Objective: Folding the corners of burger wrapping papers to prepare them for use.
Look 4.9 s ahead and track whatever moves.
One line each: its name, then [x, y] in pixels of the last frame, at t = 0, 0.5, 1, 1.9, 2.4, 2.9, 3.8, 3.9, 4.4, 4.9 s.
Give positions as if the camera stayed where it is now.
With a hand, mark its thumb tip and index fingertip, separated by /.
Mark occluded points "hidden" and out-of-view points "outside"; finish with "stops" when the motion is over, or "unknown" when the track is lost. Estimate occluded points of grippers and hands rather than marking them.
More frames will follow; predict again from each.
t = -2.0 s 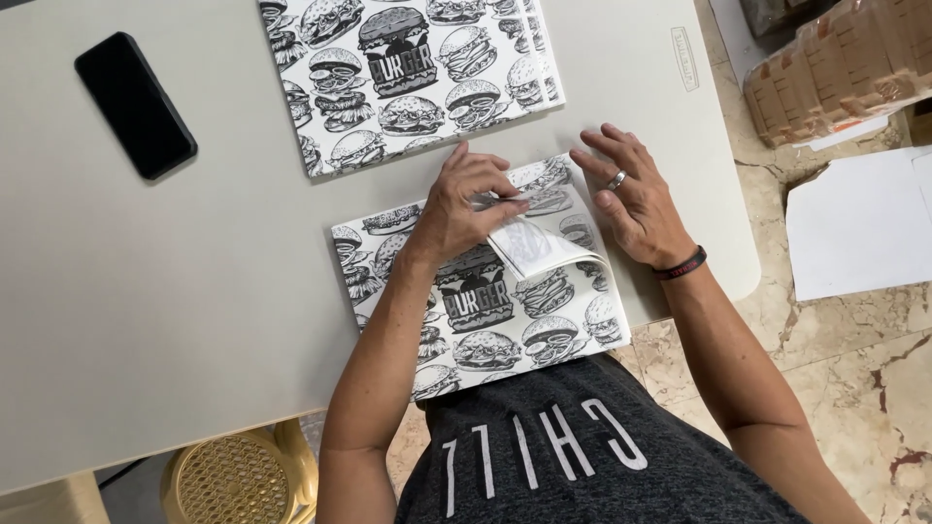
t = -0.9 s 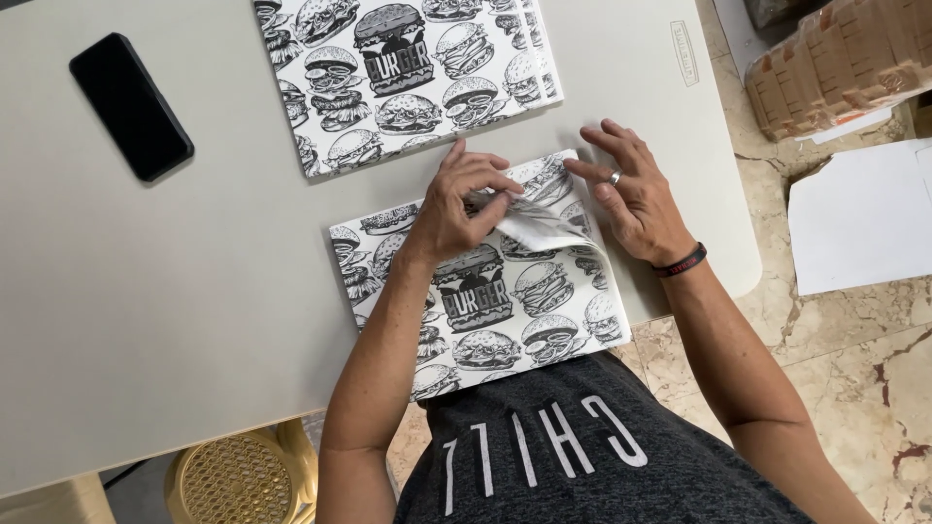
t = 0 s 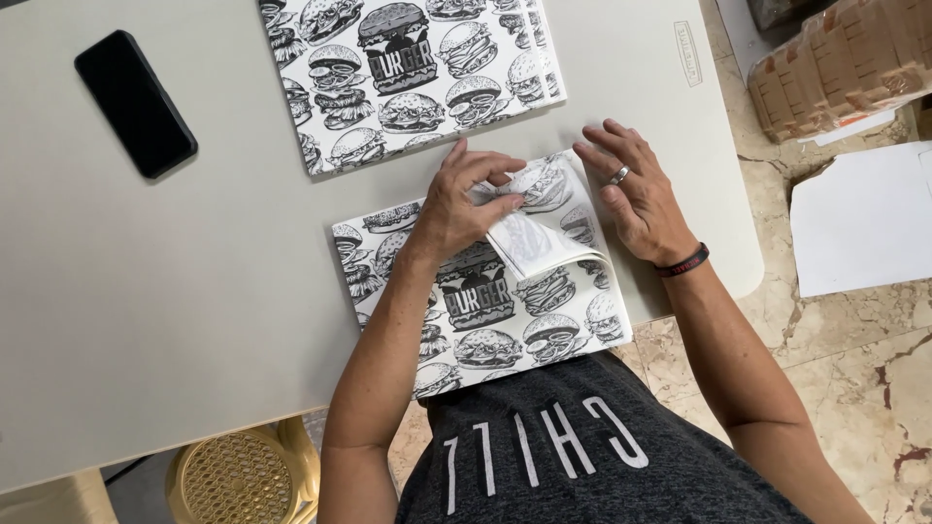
left hand: [521, 203]/[522, 166] [531, 199]/[510, 212] [522, 201]/[521, 168] [528, 201]/[521, 179] [525, 203]/[517, 199] [534, 204]/[516, 207] [514, 192]/[504, 207] [520, 189]/[508, 205] [525, 198]/[519, 187] [520, 199]/[512, 193]
right hand: [605, 189]/[574, 144] [591, 188]/[564, 164] [597, 192]/[570, 145] [581, 203]/[556, 177] [605, 194]/[570, 155] [589, 195]/[560, 171] [592, 190]/[563, 165] [591, 192]/[562, 168] [582, 204]/[556, 173] [589, 202]/[580, 169]

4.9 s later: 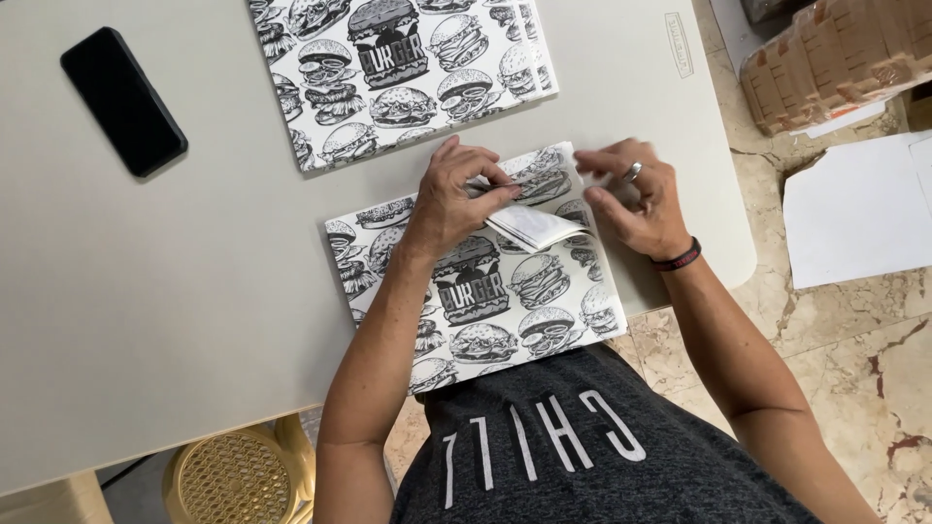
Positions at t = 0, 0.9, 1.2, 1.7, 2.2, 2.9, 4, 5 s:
left hand: [515, 193]/[507, 186] [509, 187]/[513, 179] [508, 188]/[513, 184] [514, 193]/[522, 182] [517, 200]/[522, 184] [527, 199]/[522, 187] [493, 168]/[503, 202] [501, 174]/[502, 194]
right hand: [584, 194]/[574, 161] [589, 173]/[582, 203] [585, 176]/[584, 200] [561, 186]/[571, 199] [555, 191]/[580, 203] [558, 189]/[574, 198] [594, 181]/[565, 154] [596, 170]/[565, 159]

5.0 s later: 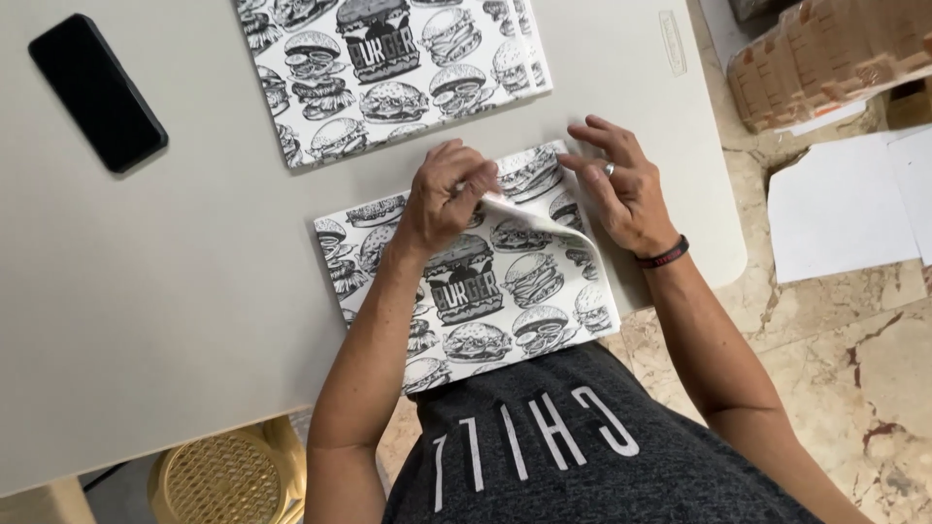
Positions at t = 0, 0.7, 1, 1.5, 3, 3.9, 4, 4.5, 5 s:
left hand: [494, 172]/[495, 193] [514, 189]/[507, 173] [515, 197]/[505, 181] [509, 196]/[508, 188] [516, 194]/[493, 210] [508, 200]/[503, 195] [506, 196]/[502, 202] [520, 201]/[506, 186] [514, 186]/[499, 214]
right hand: [591, 170]/[559, 158] [578, 183]/[549, 168] [602, 171]/[567, 144] [577, 183]/[557, 170] [564, 185]/[547, 163] [586, 165]/[556, 157] [580, 166]/[552, 162] [575, 181]/[543, 162] [575, 177]/[557, 145]

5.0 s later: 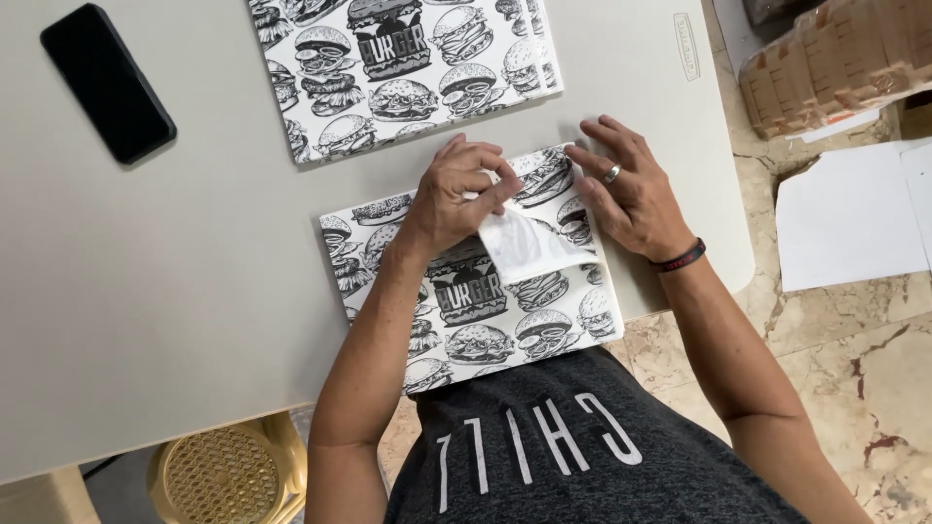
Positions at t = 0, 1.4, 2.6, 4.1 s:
left hand: [521, 187]/[505, 215] [524, 198]/[515, 192] [519, 181]/[503, 208] [515, 193]/[512, 200]
right hand: [583, 179]/[565, 147] [577, 195]/[554, 165] [592, 180]/[565, 160] [582, 194]/[556, 170]

